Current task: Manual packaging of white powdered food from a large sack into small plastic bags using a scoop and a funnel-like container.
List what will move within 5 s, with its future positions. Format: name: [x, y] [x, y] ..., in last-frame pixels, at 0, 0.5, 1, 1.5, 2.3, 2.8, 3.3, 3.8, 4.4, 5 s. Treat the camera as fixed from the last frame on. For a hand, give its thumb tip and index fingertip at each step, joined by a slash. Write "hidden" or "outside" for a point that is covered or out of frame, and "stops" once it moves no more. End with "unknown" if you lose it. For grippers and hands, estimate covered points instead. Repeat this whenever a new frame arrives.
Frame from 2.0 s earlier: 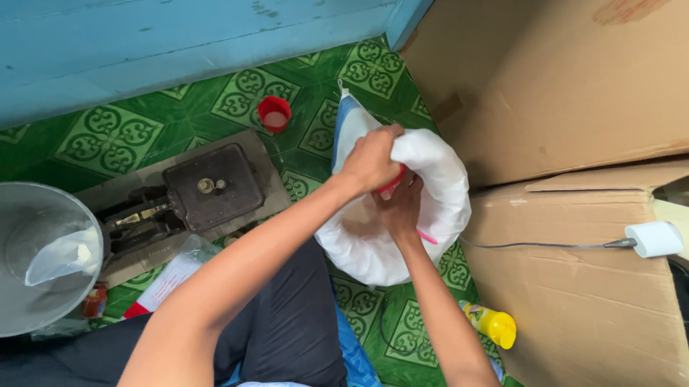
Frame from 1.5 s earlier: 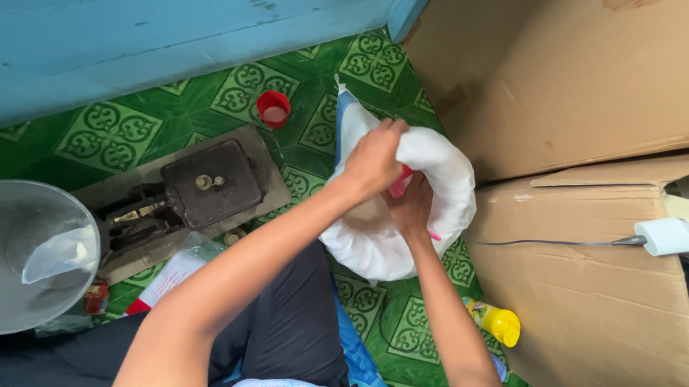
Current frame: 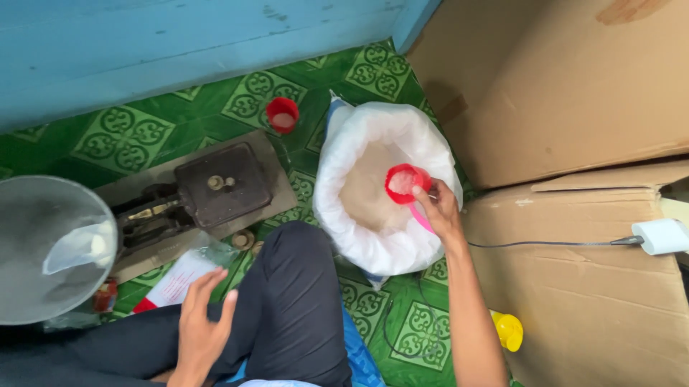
red plastic scoop cup: [406, 183] [347, 167] [131, 212] [85, 227] [25, 238] [12, 245] [16, 244] [10, 246] [8, 249] [46, 234]
small clear plastic bag of powder: [80, 248] [80, 248] [80, 248] [92, 249] [96, 253] [96, 252] [80, 257] [92, 249] [88, 251] [84, 252]
left hand: [231, 293]/[227, 272] [135, 375]/[128, 360] outside/[71, 378] [48, 292]/[44, 277] [44, 276]/[43, 269] [44, 276]/[47, 273] [17, 282]/[24, 277] [54, 298]/[29, 250] [47, 301]/[22, 251] [37, 307]/[8, 255]
right hand: [415, 189]/[419, 184] [368, 169]/[365, 171] [129, 214]/[163, 198] [74, 251]/[121, 199] [41, 277]/[39, 209] [30, 283]/[20, 217] [34, 283]/[28, 215] [34, 284]/[19, 219] [40, 284]/[8, 223] [48, 272]/[71, 211]

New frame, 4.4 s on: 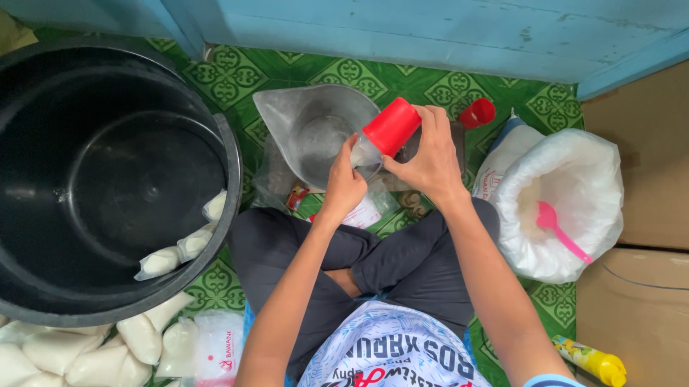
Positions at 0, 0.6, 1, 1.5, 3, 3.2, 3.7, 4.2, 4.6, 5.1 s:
red plastic scoop cup: [392, 127] [402, 128] [404, 128] [390, 132] [563, 196] [547, 195] [572, 200] [599, 201] [615, 175] [482, 140]
left hand: [352, 175]/[356, 134] [352, 176]/[355, 133] [352, 177]/[354, 133] [353, 175]/[354, 130] [467, 282]/[449, 244] [462, 285]/[445, 245] [395, 254]/[376, 239] [391, 263]/[374, 240] stops
right hand: [388, 159]/[411, 110] [390, 154]/[425, 119] [393, 157]/[426, 115] [386, 164]/[412, 115] [548, 200]/[574, 204] [531, 193]/[561, 199] [575, 203]/[571, 208] [614, 205]/[605, 206] [638, 181]/[627, 179] [487, 149]/[499, 130]

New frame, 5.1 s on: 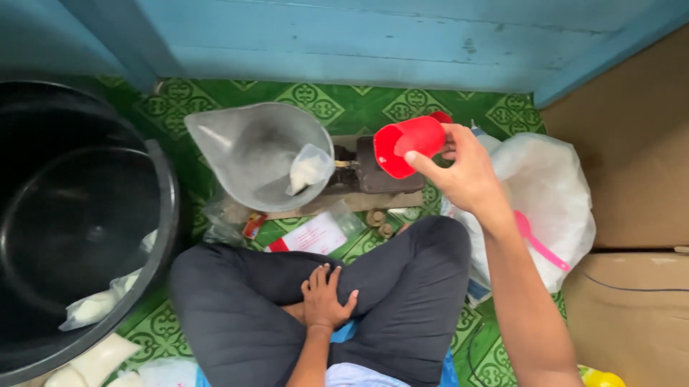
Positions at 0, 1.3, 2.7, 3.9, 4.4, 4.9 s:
red plastic scoop cup: [409, 145] [304, 140] [529, 203] [540, 195] [453, 149] [325, 135]
right hand: [411, 153]/[428, 135] [304, 173]/[320, 121] [516, 206]/[534, 209] [553, 200]/[551, 196] [463, 158]/[470, 136] [323, 166]/[346, 117]

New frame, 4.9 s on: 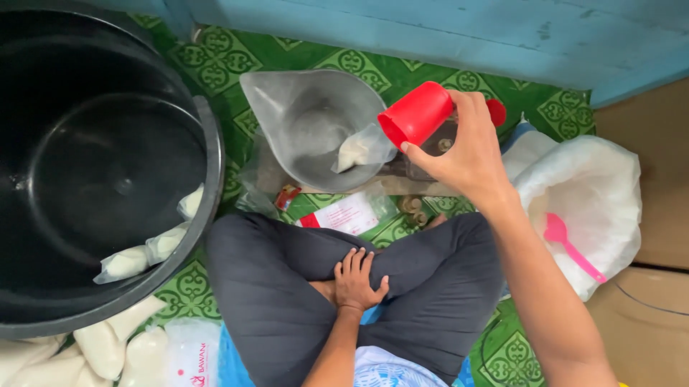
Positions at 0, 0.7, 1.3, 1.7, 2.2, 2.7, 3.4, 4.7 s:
red plastic scoop cup: [415, 115] [390, 122] [393, 121] [457, 128] [602, 192] [578, 193] [589, 209] [436, 125]
right hand: [406, 149]/[443, 98] [387, 158]/[417, 102] [388, 156]/[420, 100] [458, 140]/[469, 124] [597, 202]/[602, 205] [552, 187]/[577, 202] [586, 215]/[579, 218] [427, 149]/[463, 111]

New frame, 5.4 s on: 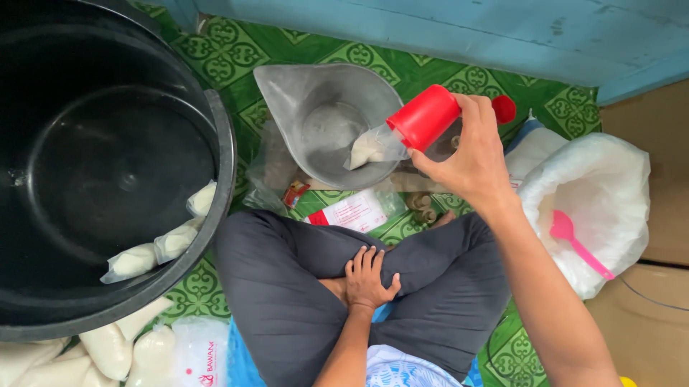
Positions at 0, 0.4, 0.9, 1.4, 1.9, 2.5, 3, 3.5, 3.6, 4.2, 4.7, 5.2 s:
red plastic scoop cup: [423, 118] [419, 117] [421, 117] [491, 140] [597, 214] [535, 213] stops
small clear plastic bag of powder: [375, 147] [375, 147] [375, 147] [375, 147] [375, 147] [375, 147] [375, 147] [375, 147] [376, 142] [368, 151] [336, 294] [325, 319]
left hand: [397, 275]/[382, 253] [396, 275]/[382, 253] [396, 275]/[382, 252] [394, 277]/[382, 250] [398, 275]/[385, 252] [399, 275]/[384, 253] [393, 279]/[382, 250] [395, 273]/[382, 250] [395, 273]/[382, 250] [396, 269]/[384, 248] [296, 258]/[354, 259] [295, 283]/[326, 283]
right hand: [414, 155]/[451, 100] [411, 155]/[445, 96] [412, 151]/[450, 96] [518, 147]/[515, 132] [594, 215]/[627, 221] [569, 225]/[570, 209] [528, 223]/[525, 216] [403, 157]/[407, 146] [398, 149]/[397, 145] [384, 156]/[381, 156] [346, 318]/[342, 336] [311, 380]/[300, 346]

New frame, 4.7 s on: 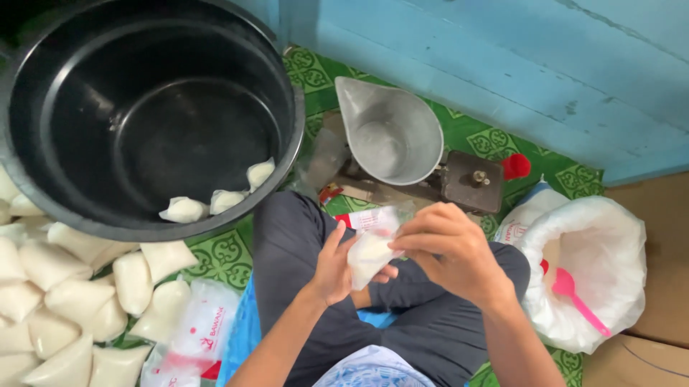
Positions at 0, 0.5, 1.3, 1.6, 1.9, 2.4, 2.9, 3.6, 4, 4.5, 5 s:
small clear plastic bag of powder: [369, 257] [358, 274] [361, 262] [366, 257] [393, 219] [428, 148] [424, 155] [428, 156] [428, 153] [424, 148] [424, 148]
left hand: [343, 220]/[388, 234] [337, 241]/[360, 251] [328, 230]/[356, 240] [333, 221]/[365, 229] [354, 201]/[357, 189] [428, 123]/[428, 126] [428, 131]/[430, 129] [437, 138]/[436, 127] [459, 171]/[457, 163] [432, 318]/[409, 279] [405, 322]/[382, 279]
right hand: [396, 239]/[394, 248] [366, 272]/[363, 243] [381, 242]/[377, 234] [390, 243]/[384, 234] [417, 206]/[415, 196] [451, 130]/[454, 132] [446, 142]/[448, 138] [446, 141]/[446, 135] [480, 146]/[481, 141] [574, 240]/[578, 234] [536, 259]/[550, 264]

